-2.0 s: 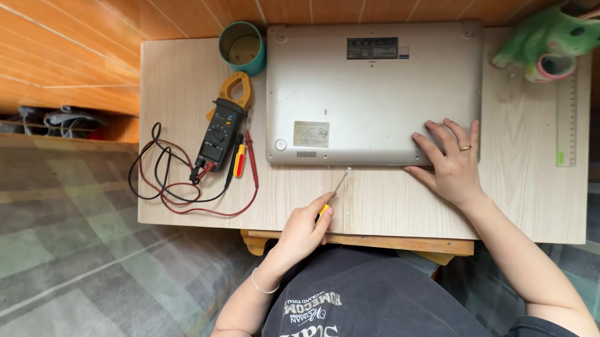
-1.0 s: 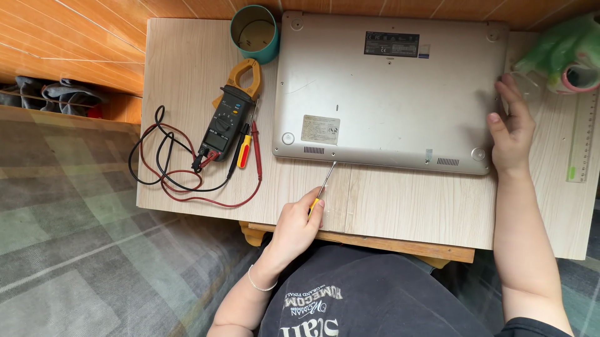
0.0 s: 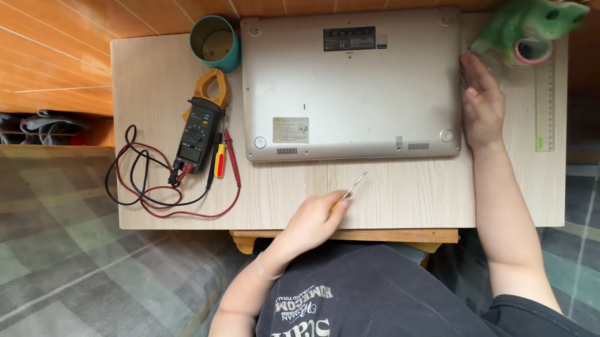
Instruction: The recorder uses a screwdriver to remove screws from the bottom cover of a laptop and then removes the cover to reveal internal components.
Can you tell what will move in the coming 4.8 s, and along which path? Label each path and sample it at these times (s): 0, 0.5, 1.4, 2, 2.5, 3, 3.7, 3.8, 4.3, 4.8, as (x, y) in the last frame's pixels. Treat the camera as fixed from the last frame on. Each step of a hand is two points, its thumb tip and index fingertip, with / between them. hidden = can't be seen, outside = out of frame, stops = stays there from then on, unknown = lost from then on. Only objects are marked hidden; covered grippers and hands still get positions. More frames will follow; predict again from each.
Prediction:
yellow and blue screwdriver: (342, 198) (366, 181) (366, 178) (372, 177) (318, 182) (379, 172) (462, 134) (464, 131) (481, 133) (480, 140)
silver laptop bottom cover: (352, 88) (352, 88) (352, 88) (354, 87) (349, 89) (349, 89) (347, 80) stops
left hand: (345, 203)/(346, 194) (366, 184)/(368, 182) (363, 182)/(366, 175) (370, 180)/(375, 168) (324, 196)/(327, 179) (365, 192)/(360, 180) (270, 130)/(252, 110) (270, 130)/(252, 110) (242, 106)/(238, 92) (246, 122)/(254, 112)
right hand: (470, 93)/(471, 58) (465, 91)/(468, 57) (468, 93)/(473, 55) (480, 97)/(480, 56) (441, 111)/(456, 79) (383, 163)/(354, 159) (449, 127)/(457, 118) (447, 126)/(456, 118) (459, 128)/(458, 121) (456, 132)/(458, 118)

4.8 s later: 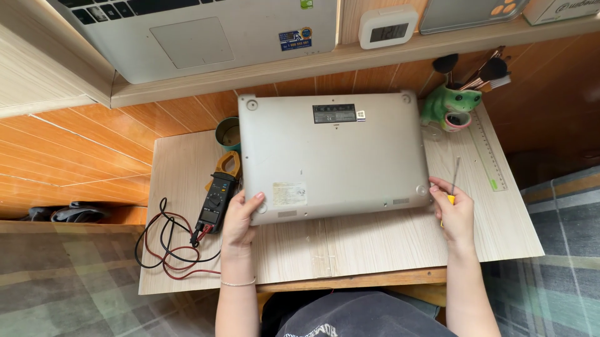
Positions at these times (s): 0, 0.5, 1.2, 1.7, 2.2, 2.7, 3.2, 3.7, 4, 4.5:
yellow and blue screwdriver: (452, 195) (415, 219) (404, 254) (399, 258) (406, 258) (401, 222) (418, 211) (419, 203) stops
silver laptop bottom cover: (335, 156) (233, 191) (291, 267) (278, 253) (301, 218) (269, 177) (138, 61) (200, 7) (197, 11) (208, 22)
left hand: (261, 195)/(266, 187) (162, 289)/(158, 293) (152, 325)/(169, 321) (155, 297)/(125, 258) (180, 241)/(189, 216) (165, 228)/(162, 219) outside outside outside outside
right hand: (431, 190)/(430, 179) (398, 218)/(387, 205) (413, 241)/(388, 229) (390, 238)/(383, 233) (403, 235)/(401, 230) (402, 223)/(385, 203) (420, 205)/(410, 190) (426, 197)/(415, 186) stops

